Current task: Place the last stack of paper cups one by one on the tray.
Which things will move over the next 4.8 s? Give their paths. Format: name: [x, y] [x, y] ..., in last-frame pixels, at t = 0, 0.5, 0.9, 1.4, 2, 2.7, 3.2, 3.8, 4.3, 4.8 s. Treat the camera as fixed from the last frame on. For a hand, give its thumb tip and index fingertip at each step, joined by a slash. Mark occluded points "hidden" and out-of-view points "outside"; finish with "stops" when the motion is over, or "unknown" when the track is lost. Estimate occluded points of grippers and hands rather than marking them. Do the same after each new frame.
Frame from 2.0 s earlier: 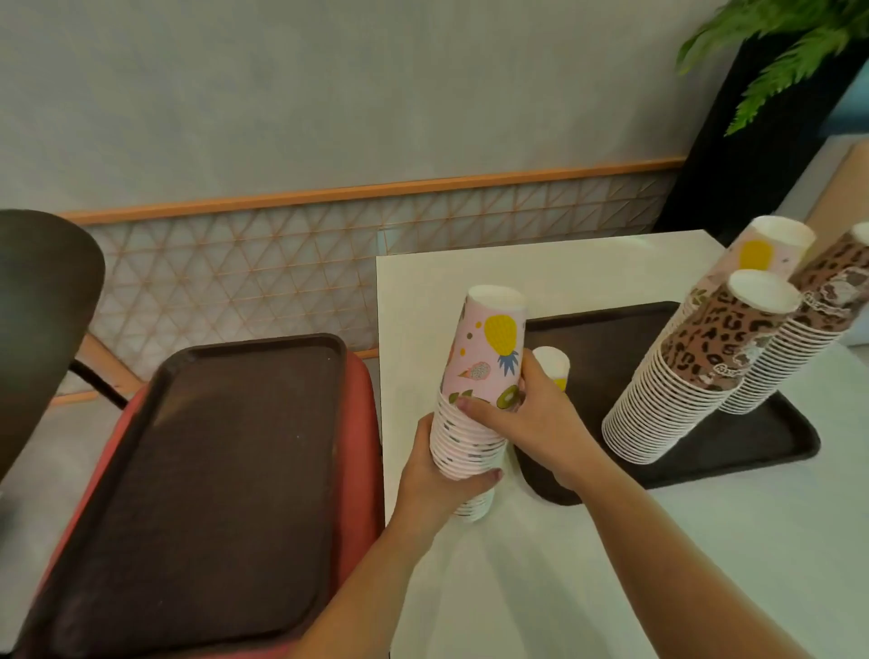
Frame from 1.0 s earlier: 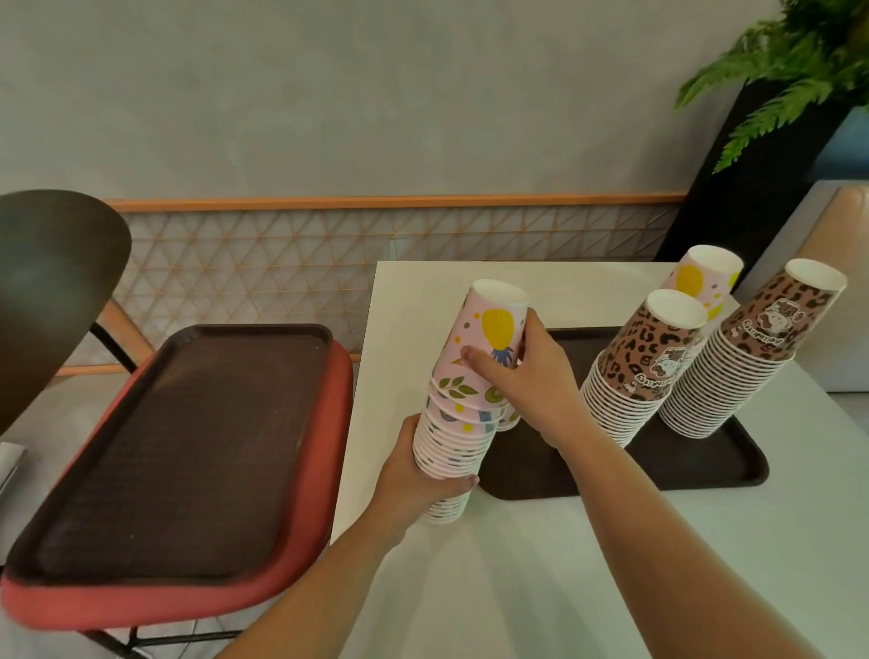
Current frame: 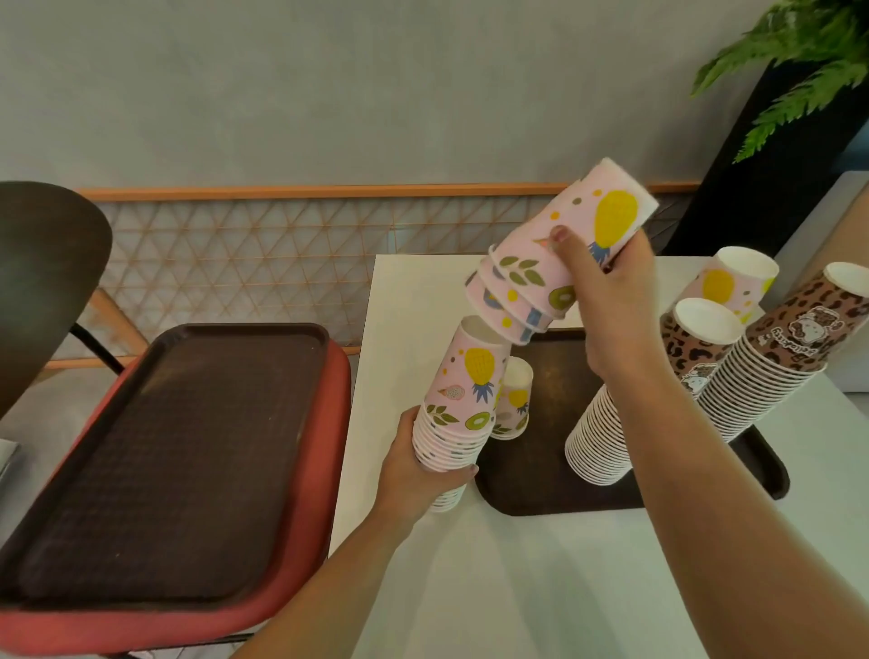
pink fruit-print paper cup stack: [458, 408] [439, 397] [442, 391] [455, 389] [457, 419] [453, 393] [467, 390] [468, 388] [457, 418] [455, 400]
left hand: [479, 474]/[441, 411] [464, 458]/[423, 403] [466, 451]/[424, 396] [482, 451]/[436, 393] [490, 452]/[448, 394] [481, 445]/[438, 392] [497, 439]/[448, 383] [498, 437]/[449, 383] [492, 442]/[446, 388] [487, 441]/[440, 387]
right hand: [553, 229]/[576, 218] [509, 309]/[551, 283] [494, 379]/[532, 343] [438, 366]/[467, 319] [479, 319]/[507, 298] [507, 351]/[553, 318] [457, 371]/[502, 305] [449, 371]/[479, 327] [483, 315]/[511, 295] [508, 348]/[552, 315]

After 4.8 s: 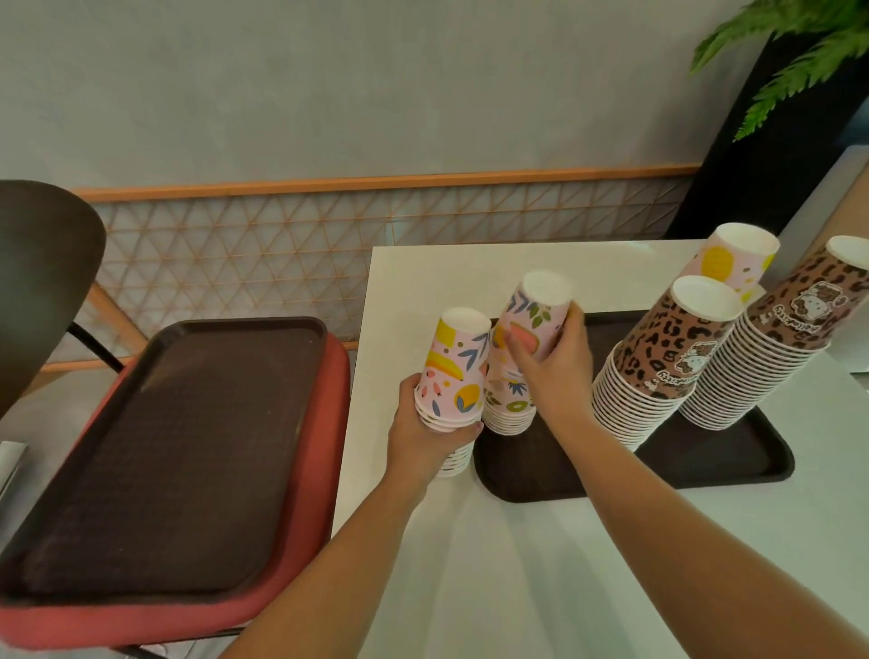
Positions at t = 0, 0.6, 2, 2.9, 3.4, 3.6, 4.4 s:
pink fruit-print paper cup stack: [452, 387] [460, 384] [464, 391] [458, 390] [459, 372] [470, 376] [464, 387]
left hand: [485, 428]/[438, 375] [496, 424]/[447, 369] [501, 433]/[451, 377] [492, 429]/[447, 382] [494, 410]/[450, 360] [503, 422]/[451, 353] [496, 424]/[452, 380]
right hand: [505, 333]/[549, 300] [440, 376]/[475, 318] [439, 390]/[475, 330] [508, 306]/[557, 264] [437, 379]/[475, 309] [441, 381]/[475, 325] [509, 301]/[559, 262]

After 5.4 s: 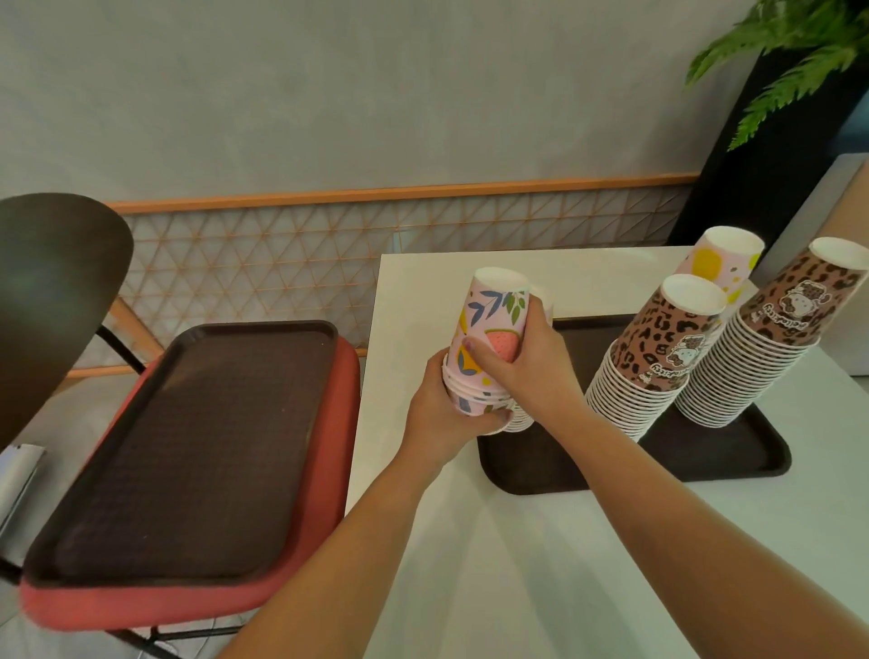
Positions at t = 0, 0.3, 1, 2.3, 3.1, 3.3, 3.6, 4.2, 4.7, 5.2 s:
pink fruit-print paper cup stack: [485, 351] [481, 373] [468, 336] [533, 335] [537, 341] [537, 337] [534, 329] [537, 332] [543, 344] [530, 337]
pink pineapple-print paper cup stack: [720, 266] [720, 266] [720, 266] [720, 266] [720, 266] [720, 266] [720, 266] [720, 266] [709, 312] [638, 348]
leopard-print paper cup stack: [650, 363] [650, 363] [650, 363] [650, 363] [626, 356] [609, 331] [598, 299] [603, 284] stops
left hand: [513, 409]/[468, 349] [512, 423]/[467, 368] [503, 386]/[457, 333] [563, 349]/[514, 303] [562, 362]/[517, 315] [563, 361]/[517, 315] [562, 359]/[517, 312] [562, 361]/[517, 312] [566, 369]/[521, 320] [553, 358]/[510, 309]
right hand: [463, 341]/[494, 306] [513, 245]/[561, 214] [527, 298]/[545, 281] [566, 336]/[580, 285] [594, 384]/[654, 339] [578, 356]/[635, 316] [570, 322]/[622, 291] [644, 343]/[700, 323] [647, 326]/[714, 292] [583, 365]/[641, 318]

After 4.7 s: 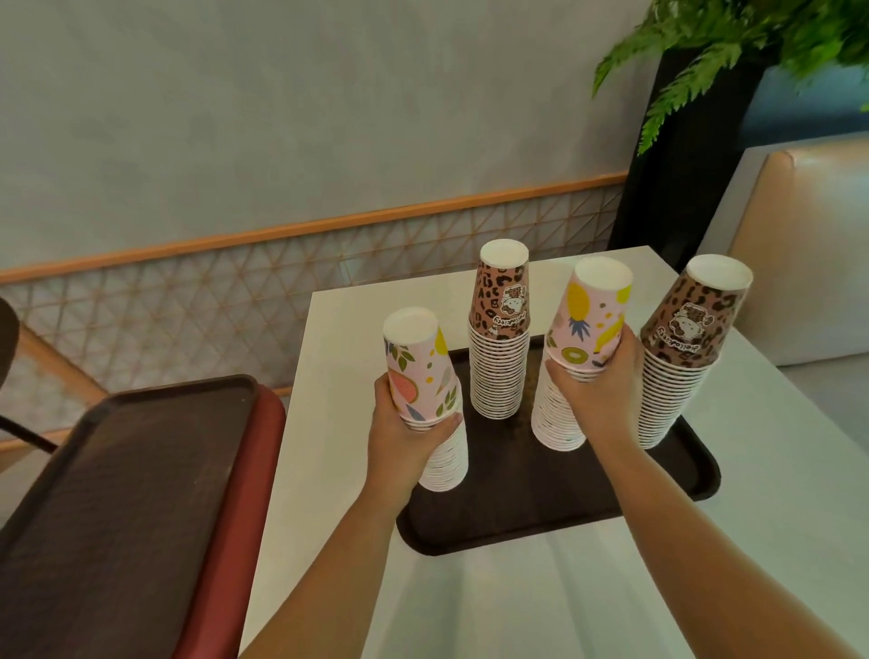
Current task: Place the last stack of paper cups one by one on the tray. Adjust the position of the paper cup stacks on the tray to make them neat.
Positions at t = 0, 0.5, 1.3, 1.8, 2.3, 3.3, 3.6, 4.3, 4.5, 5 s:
pink fruit-print paper cup stack: [426, 398] [414, 391] [429, 380] [429, 380] [429, 380] [429, 380] [429, 380] [429, 380] [429, 380] [411, 353]
pink pineapple-print paper cup stack: [580, 353] [508, 401] [506, 395] [506, 395] [506, 395] [506, 395] [506, 395] [506, 395] [505, 396] [498, 352]
leopard-print paper cup stack: [500, 330] [500, 330] [500, 330] [500, 330] [493, 315] [563, 282] [567, 289] stops
leopard-print paper cup stack: [683, 353] [683, 353] [683, 353] [682, 351] [643, 312] [621, 272] [624, 279] stops
left hand: [463, 418]/[411, 370] [449, 407]/[402, 358] [626, 411]/[606, 359] [555, 331]/[486, 331] [532, 332]/[465, 330] [598, 310]/[537, 289] [601, 332]/[534, 311] [459, 499]/[433, 488] [447, 463]/[380, 442] [450, 414]/[406, 376]
right hand: [546, 360]/[609, 316] [474, 414]/[530, 357] [681, 331]/[694, 295] [656, 380]/[703, 303] [618, 345]/[650, 285] [599, 300]/[630, 249] [615, 298]/[657, 247] [523, 483]/[523, 403] [492, 486]/[517, 408] [476, 432]/[512, 376]

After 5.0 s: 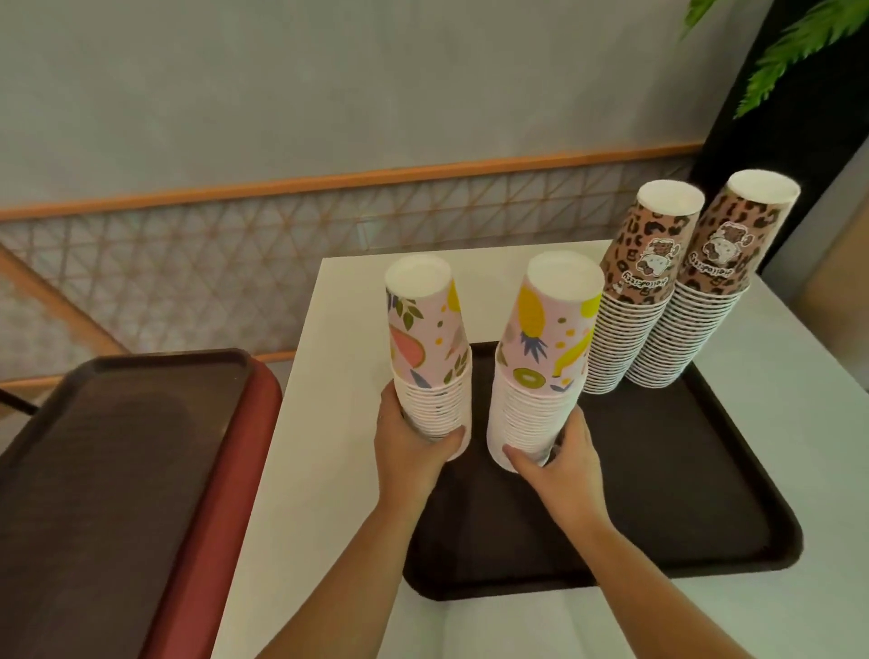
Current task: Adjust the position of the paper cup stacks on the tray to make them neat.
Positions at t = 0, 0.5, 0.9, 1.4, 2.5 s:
pink fruit-print paper cup stack: [430, 360] [427, 307] stops
pink pineapple-print paper cup stack: [542, 364] [525, 302] [521, 290] stops
leopard-print paper cup stack: [635, 288] [635, 288] [635, 288] [635, 288] [621, 277]
left hand: [471, 429]/[421, 377] [461, 373]/[415, 329] [461, 370]/[413, 325] [476, 411]/[442, 396] [633, 341]/[579, 292]
right hand: [500, 452]/[549, 388] [494, 388]/[536, 336] [493, 376]/[536, 326] [568, 378]/[581, 355] [638, 353]/[699, 309]

